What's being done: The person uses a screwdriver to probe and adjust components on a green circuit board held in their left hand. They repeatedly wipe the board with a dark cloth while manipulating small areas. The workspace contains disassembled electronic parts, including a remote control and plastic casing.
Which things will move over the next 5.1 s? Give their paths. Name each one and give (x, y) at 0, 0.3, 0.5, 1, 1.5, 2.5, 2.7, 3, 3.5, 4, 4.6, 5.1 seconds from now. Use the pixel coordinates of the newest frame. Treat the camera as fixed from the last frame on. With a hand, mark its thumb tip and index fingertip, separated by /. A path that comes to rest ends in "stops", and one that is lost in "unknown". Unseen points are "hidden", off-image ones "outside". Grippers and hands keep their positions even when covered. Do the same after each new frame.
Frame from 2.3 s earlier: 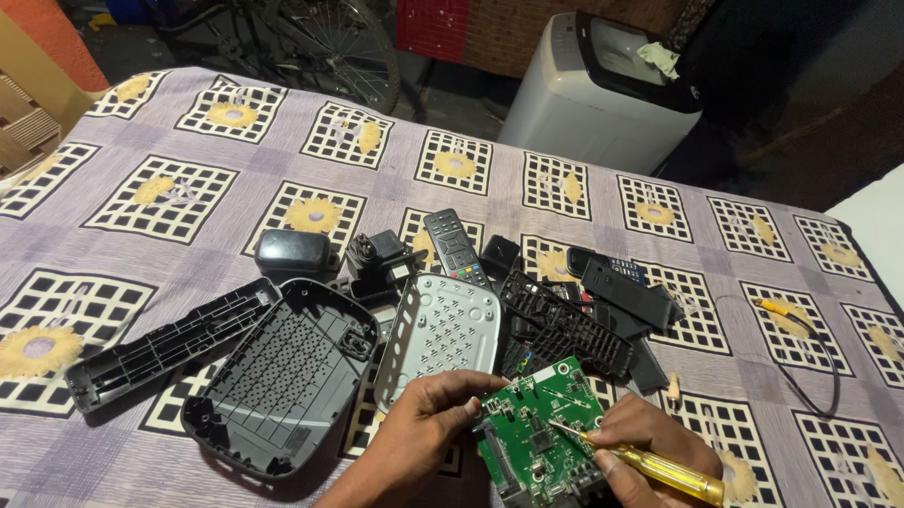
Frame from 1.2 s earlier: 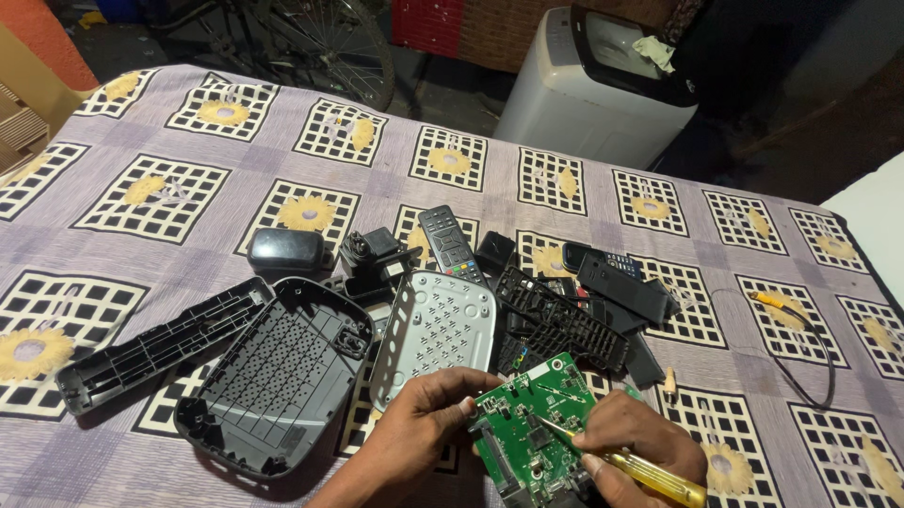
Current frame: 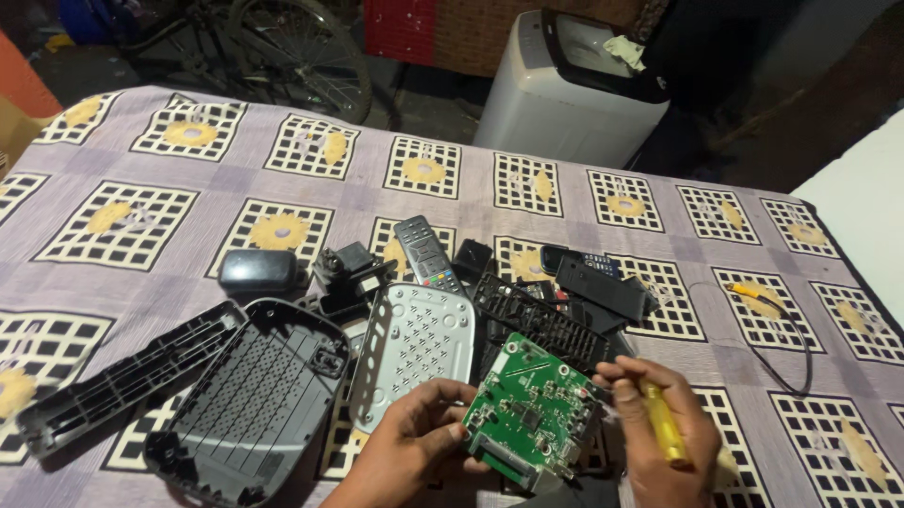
green circuit board: (533, 411) (543, 414) (540, 428) (513, 427) (503, 431) (505, 434) (503, 433) (506, 435) (497, 427) (490, 426) stops
yellow screwdriver: (657, 409) (633, 412) (626, 417) (606, 424) (547, 470) (526, 477) (525, 475) (530, 474) (597, 456) (587, 465) (562, 482) (555, 477)
left hand: (464, 426)/(477, 400) (480, 451)/(486, 411) (487, 457)/(493, 420) (486, 445)/(500, 411) (472, 427)/(493, 420) (473, 432)/(494, 423) (472, 430)/(496, 422) (472, 429)/(492, 424) (465, 427)/(490, 408) (455, 428)/(477, 404) (465, 427)/(481, 406) (463, 427)/(480, 408)
right hand: (622, 388)/(622, 365) (588, 405)/(599, 372) (583, 411)/(588, 373) (574, 409)/(579, 362) (538, 466)/(549, 461) (520, 498)/(541, 499) (517, 489)/(545, 500) (523, 481)/(543, 492) (573, 452)/(568, 427) (552, 457)/(554, 442) (530, 455)/(541, 457) (528, 456)/(539, 456)

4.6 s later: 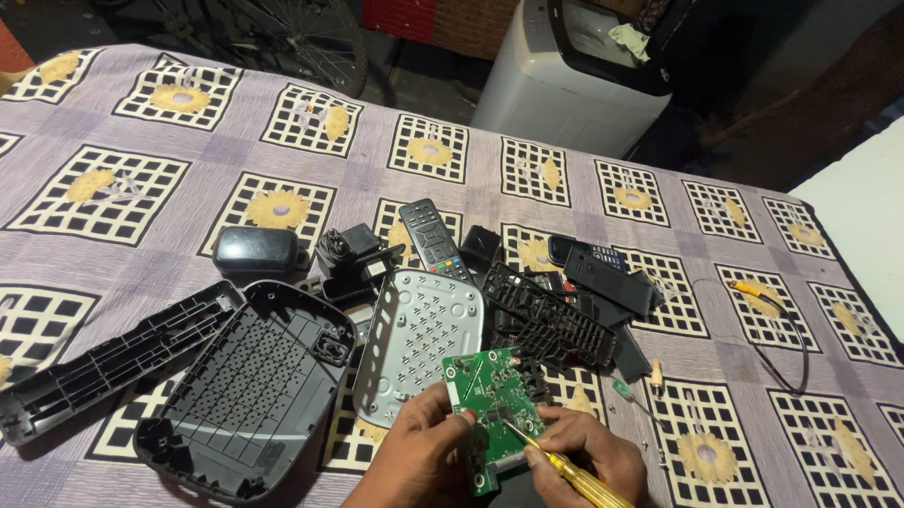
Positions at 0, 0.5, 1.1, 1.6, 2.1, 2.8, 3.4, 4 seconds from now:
green circuit board: (494, 415) (492, 412) (492, 413) (493, 413) (492, 412) (464, 382) (457, 366) (466, 369)
yellow screwdriver: (568, 473) (561, 467) (558, 468) (580, 465) (591, 463) (692, 425) (681, 411) (672, 414)
left hand: (472, 415)/(488, 394) (469, 415)/(486, 396) (466, 422)/(486, 390) (467, 424)/(484, 385) (462, 430)/(478, 380) (431, 396)/(447, 365) (424, 382)/(429, 335) (443, 385)/(441, 329)
right hand: (535, 444)/(547, 447) (534, 446)/(546, 446) (532, 443)/(544, 449) (553, 444)/(561, 448) (547, 438)/(560, 429) (667, 391)/(619, 394) (651, 378)/(637, 406) (637, 385)/(618, 411)

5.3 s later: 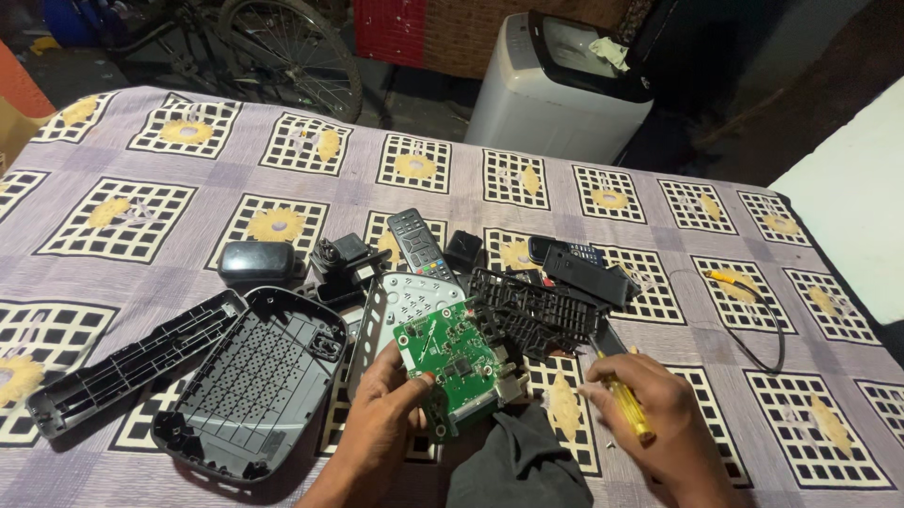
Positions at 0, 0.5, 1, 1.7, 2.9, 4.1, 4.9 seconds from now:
green circuit board: (453, 365) (433, 354) (438, 364) (434, 369) (426, 364) (455, 379) (435, 366)
yellow screwdriver: (621, 397) (609, 433) (567, 429) (575, 430) (595, 446) (582, 425) (599, 397)
left hand: (430, 374)/(432, 334) (410, 363)/(412, 322) (416, 369)/(423, 331) (408, 376)/(424, 328) (402, 373)/(415, 323) (421, 381)/(431, 335) (402, 372)/(415, 332)
right hand: (585, 389)/(592, 371) (569, 430)/(563, 440) (543, 428)/(546, 433) (549, 421)/(553, 436) (569, 461)/(566, 457) (553, 446)/(553, 428) (575, 388)/(570, 398)

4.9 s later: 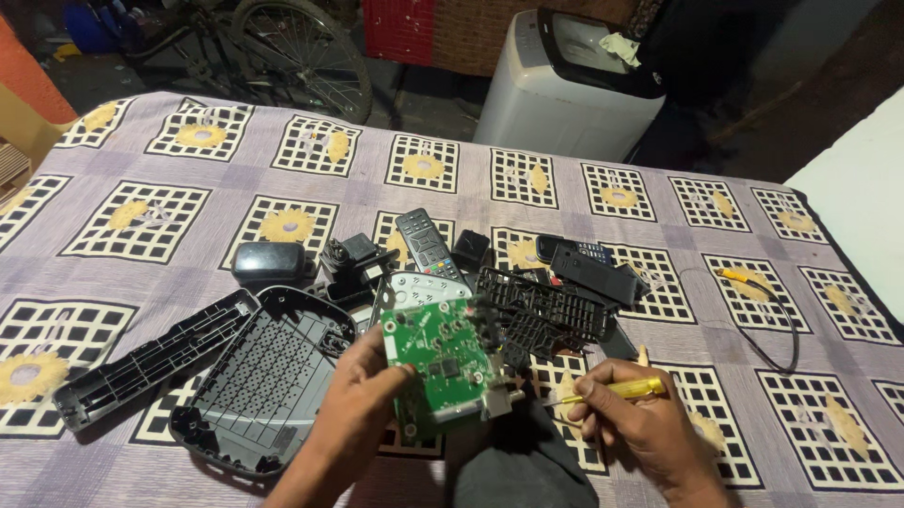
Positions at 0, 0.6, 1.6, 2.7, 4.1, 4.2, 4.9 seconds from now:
green circuit board: (442, 363) (454, 369) (430, 346) (443, 359) (461, 358) (462, 357) (469, 363)
yellow screwdriver: (607, 394) (591, 407) (592, 404) (581, 394) (546, 402) (546, 402) (562, 400)
dark cloth: (517, 460) (517, 460) (517, 460) (516, 461) (496, 437) (496, 438) (499, 429)
left hand: (409, 369)/(422, 329) (424, 375)/(432, 329) (398, 361)/(402, 326) (414, 367)/(422, 331) (444, 379)/(438, 327) (443, 380)/(442, 331) (447, 388)/(446, 338)
right hand: (583, 385)/(578, 395) (560, 424)/(559, 409) (555, 415)/(556, 410) (552, 403)/(546, 395) (527, 403)/(516, 401) (527, 403)/(515, 402) (543, 401)/(529, 388)

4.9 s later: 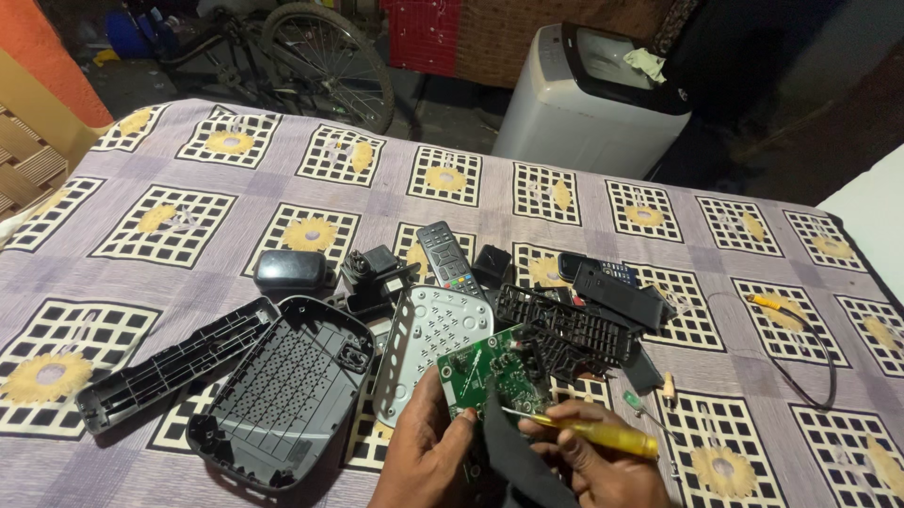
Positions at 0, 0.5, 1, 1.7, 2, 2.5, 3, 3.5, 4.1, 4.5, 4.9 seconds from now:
yellow screwdriver: (586, 430) (522, 476) (552, 475) (528, 469) (525, 473) (520, 466) (518, 465) (531, 465) (542, 464) (544, 461) (553, 463)
dark cloth: (521, 460) (497, 468) (513, 463) (500, 462) (498, 462) (496, 460) (495, 460) (502, 462) (508, 465) stops
right hand: (567, 431)/(552, 415) (537, 493)/(536, 483) (532, 470)/(527, 451) (516, 473)/(508, 447) (513, 469)/(505, 446) (513, 471)/(503, 441) (511, 472)/(504, 444) (520, 468)/(513, 440) (528, 461)/(518, 438) (530, 461)/(521, 436) (527, 456)/(527, 436)

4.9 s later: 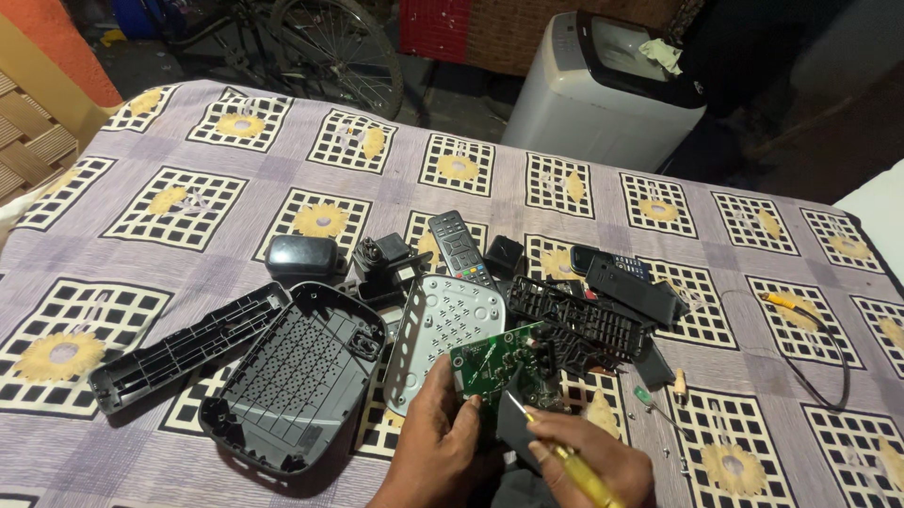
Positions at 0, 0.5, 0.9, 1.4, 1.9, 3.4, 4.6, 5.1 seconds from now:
green circuit board: (499, 375) (500, 374) (505, 374) (502, 371) (505, 375) (481, 381) stops
yellow screwdriver: (564, 454) (588, 433) (600, 426) (598, 424) (583, 429) (577, 431) (565, 436) (571, 429)
left hand: (478, 399)/(478, 353) (480, 401)/(482, 357) (485, 407)/(486, 363) (484, 404)/(483, 359) (485, 403)/(488, 363) (459, 387)/(470, 344) (450, 380)/(455, 341) (460, 396)/(448, 348)
right hand: (537, 447)/(538, 427) (560, 422)/(558, 402) (574, 415)/(565, 402) (571, 415)/(562, 399) (555, 421)/(547, 404) (547, 424)/(545, 406) (540, 437)/(534, 419) (547, 426)/(541, 410)

